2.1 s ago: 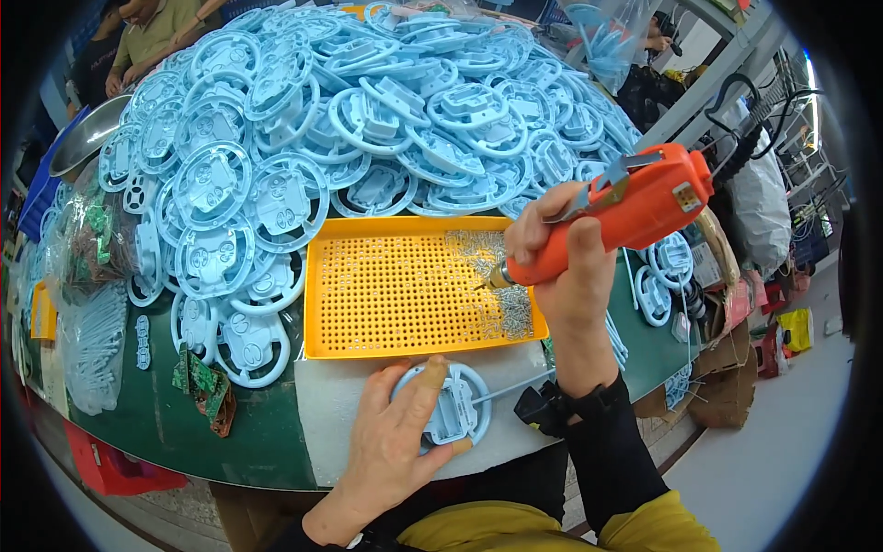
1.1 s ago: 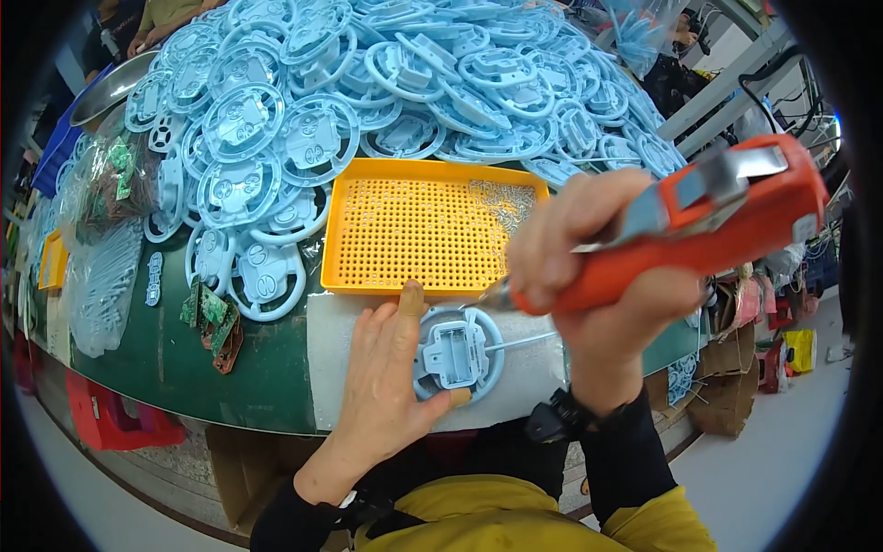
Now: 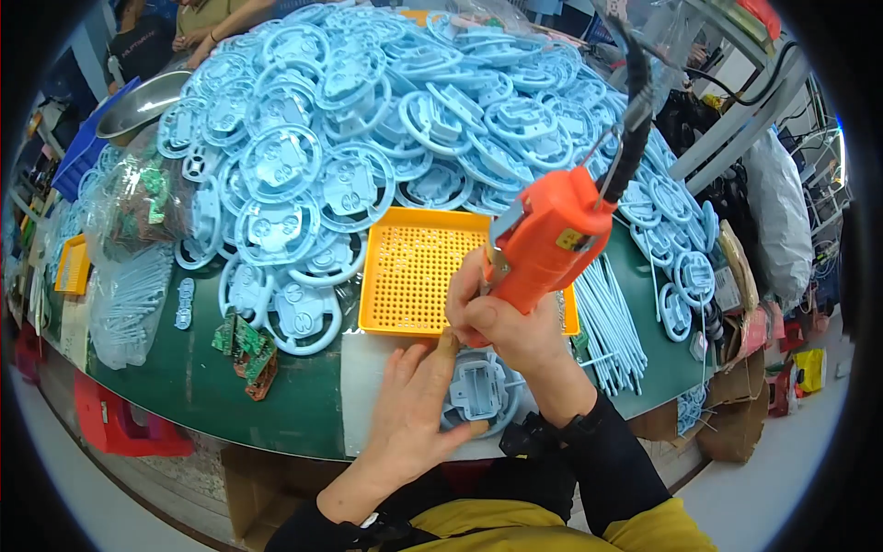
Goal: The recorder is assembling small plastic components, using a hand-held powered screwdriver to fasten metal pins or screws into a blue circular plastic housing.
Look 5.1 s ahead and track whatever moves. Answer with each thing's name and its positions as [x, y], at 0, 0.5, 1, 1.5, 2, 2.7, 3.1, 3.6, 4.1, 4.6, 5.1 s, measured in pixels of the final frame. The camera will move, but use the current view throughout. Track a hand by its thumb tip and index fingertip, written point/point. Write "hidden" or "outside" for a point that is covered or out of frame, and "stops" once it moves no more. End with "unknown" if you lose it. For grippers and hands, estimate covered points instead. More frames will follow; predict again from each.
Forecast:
orange electric screwdriver: [545, 246] [549, 254] [633, 219] [620, 220] [629, 370] [434, 378] [401, 385] [687, 259] [674, 241] [744, 292] [755, 301]
blue circular plastic housing with rod: [476, 391] [473, 387] [479, 389] [479, 390] [467, 391] [500, 379] [486, 381] [476, 392] [480, 386] [488, 394] [488, 394]
left hand: [473, 424]/[452, 327] [474, 418]/[446, 321] [478, 436]/[448, 337] [482, 440]/[442, 332] [467, 415]/[431, 317] [475, 414]/[469, 348] [466, 412]/[463, 348] [468, 424]/[450, 338] [466, 425]/[442, 348] [564, 302]/[519, 235] [560, 308]/[533, 244]
right hand: [457, 303]/[466, 292] [462, 300]/[472, 293] [595, 216]/[576, 210] [591, 221]/[563, 215] [573, 462]/[498, 347] [372, 447]/[386, 370] [370, 437]/[373, 369] [649, 286]/[599, 251] [645, 255]/[603, 223] [755, 328]/[706, 258] [757, 337]/[716, 267]

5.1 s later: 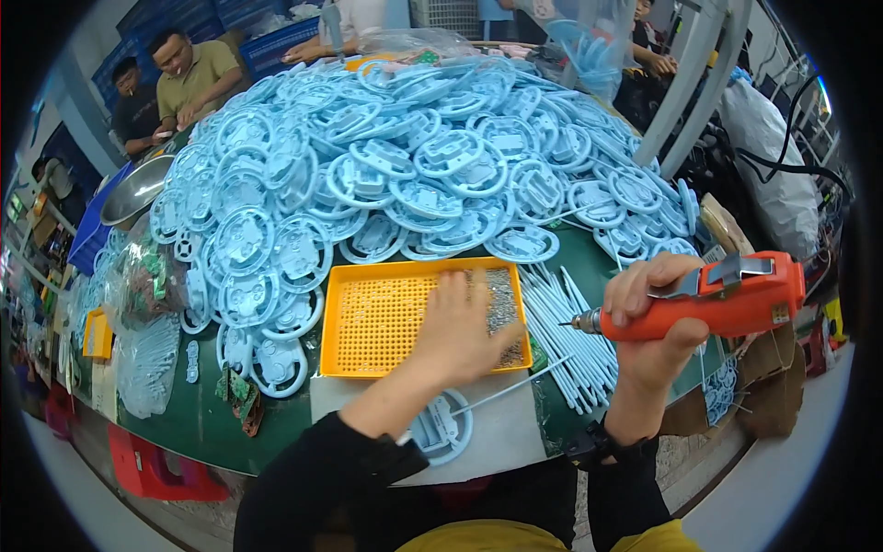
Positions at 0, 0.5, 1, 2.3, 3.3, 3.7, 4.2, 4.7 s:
orange electric screwdriver: [704, 299] [672, 292] [647, 266] [581, 298] [574, 304] [572, 314] [556, 310] [569, 476]
blue circular plastic housing with rod: [435, 425] [435, 425] [435, 425] [435, 425] [424, 439] [432, 446] stops
yellow perforated screw tray: [425, 317] [415, 321] [405, 320] [421, 328] [419, 340] stops
left hand: [513, 333]/[477, 274] [531, 346]/[512, 292] [542, 411]/[539, 353] [383, 404]/[360, 365] [435, 478]/[390, 416] [434, 476]/[393, 412] [428, 472]/[379, 404] [437, 467]/[404, 399]
right hand: [702, 349]/[652, 266] [672, 335]/[619, 259] [628, 301]/[592, 237] [572, 350]/[524, 294] [545, 352]/[506, 297] [537, 354]/[509, 296] [525, 343]/[502, 294] [576, 548]/[513, 439]

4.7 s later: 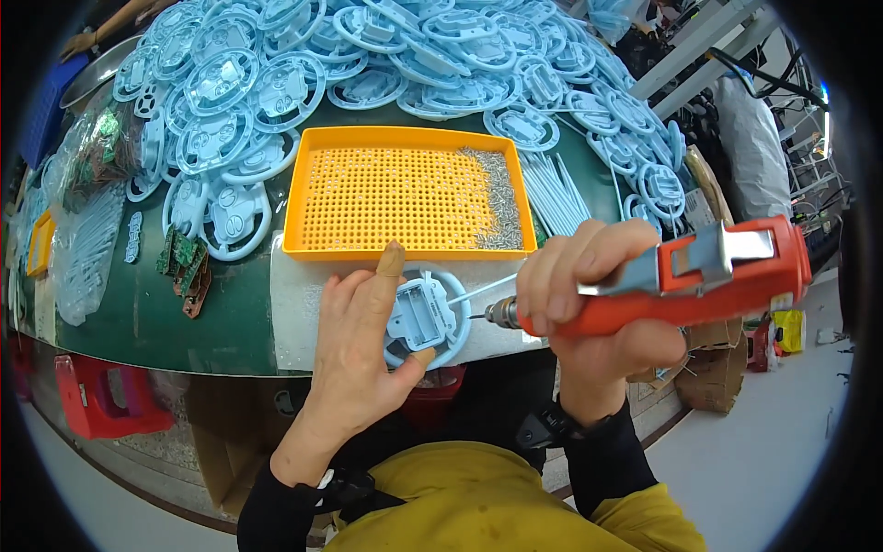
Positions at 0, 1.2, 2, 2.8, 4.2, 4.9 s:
orange electric screwdriver: [672, 283] [636, 252] [648, 225] [600, 116] [478, 220] [360, 223]
blue circular plastic housing with rod: [421, 316] [423, 297] [429, 307] [430, 279] [385, 319] [404, 317]
left hand: [421, 350]/[398, 246] [451, 330]/[471, 248] [434, 361]/[440, 266] [428, 352]/[391, 235] [425, 341]/[403, 257] [429, 330]/[412, 277]
right hand: [699, 380]/[579, 259] [553, 315]/[516, 254] [616, 297]/[541, 270] [588, 139]/[538, 120] [332, 334]/[375, 277] [280, 359]/[269, 269]

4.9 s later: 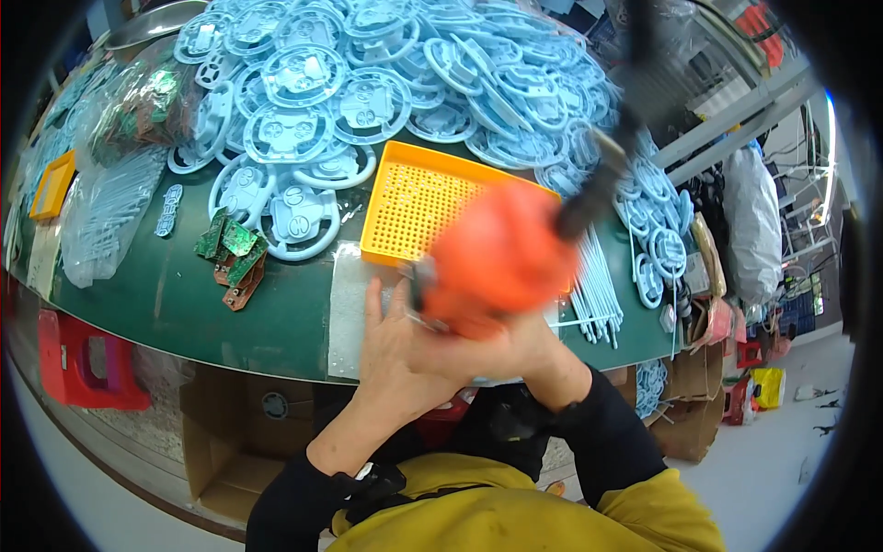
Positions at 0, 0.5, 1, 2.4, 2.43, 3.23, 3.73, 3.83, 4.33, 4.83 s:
orange electric screwdriver: [494, 259] [623, 260] [690, 328] [621, 427] [625, 422] [604, 385] [683, 317] [699, 317] [717, 314] [710, 307]
blue circular plastic housing with rod: [464, 338] [478, 336] [471, 331] [480, 329] [478, 329] [476, 323] [484, 334] [488, 334] [472, 342] [461, 351]
left hand: [477, 352]/[469, 304] [473, 363]/[452, 264] [472, 375]/[480, 346] [465, 380]/[477, 306] [466, 379]/[478, 307] [470, 378]/[476, 309] [469, 380]/[472, 278] [474, 383]/[458, 270] [456, 378]/[468, 309] [444, 382]/[477, 354]
right hand: [398, 367]/[389, 281] [578, 310]/[521, 268] [719, 381]/[613, 310] [511, 487]/[512, 410] [519, 486]/[514, 409] [493, 453]/[509, 386] [665, 376]/[582, 320] [699, 358]/[623, 302] [745, 360]/[682, 280] [726, 354]/[648, 283]

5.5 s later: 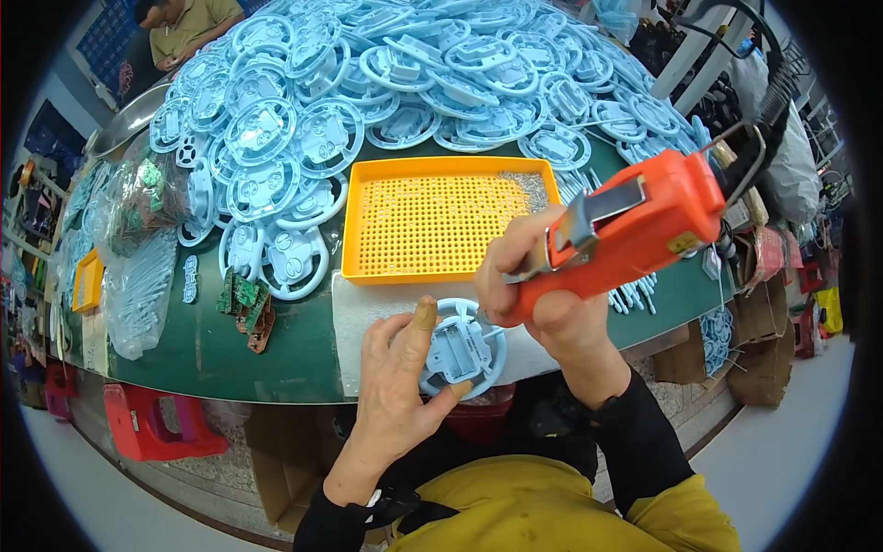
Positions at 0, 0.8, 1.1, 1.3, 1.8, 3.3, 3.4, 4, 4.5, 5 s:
orange electric screwdriver: [614, 232] [497, 209] hidden [754, 367] [665, 305] [631, 203] [634, 210] [577, 228] [571, 223] [569, 238]
blue circular plastic housing with rod: [458, 348] [453, 354] [323, 412] [241, 390] [251, 451] hidden hidden hidden hidden hidden
small flat blue plastic insert: [190, 279] [190, 279] [190, 279] [190, 279] [190, 279] [207, 253] [209, 257] hidden hidden hidden
left hand: [459, 384]/[427, 293] [454, 376]/[435, 292] [344, 443]/[256, 358] [214, 424]/[225, 355] [233, 474]/[250, 436] [206, 288]/[186, 240] [205, 288]/[188, 237] [176, 234]/[170, 159] [201, 221]/[192, 139] [98, 158]/[57, 160]
right hand: [560, 313]/[507, 250] [430, 263]/[439, 221] unknown

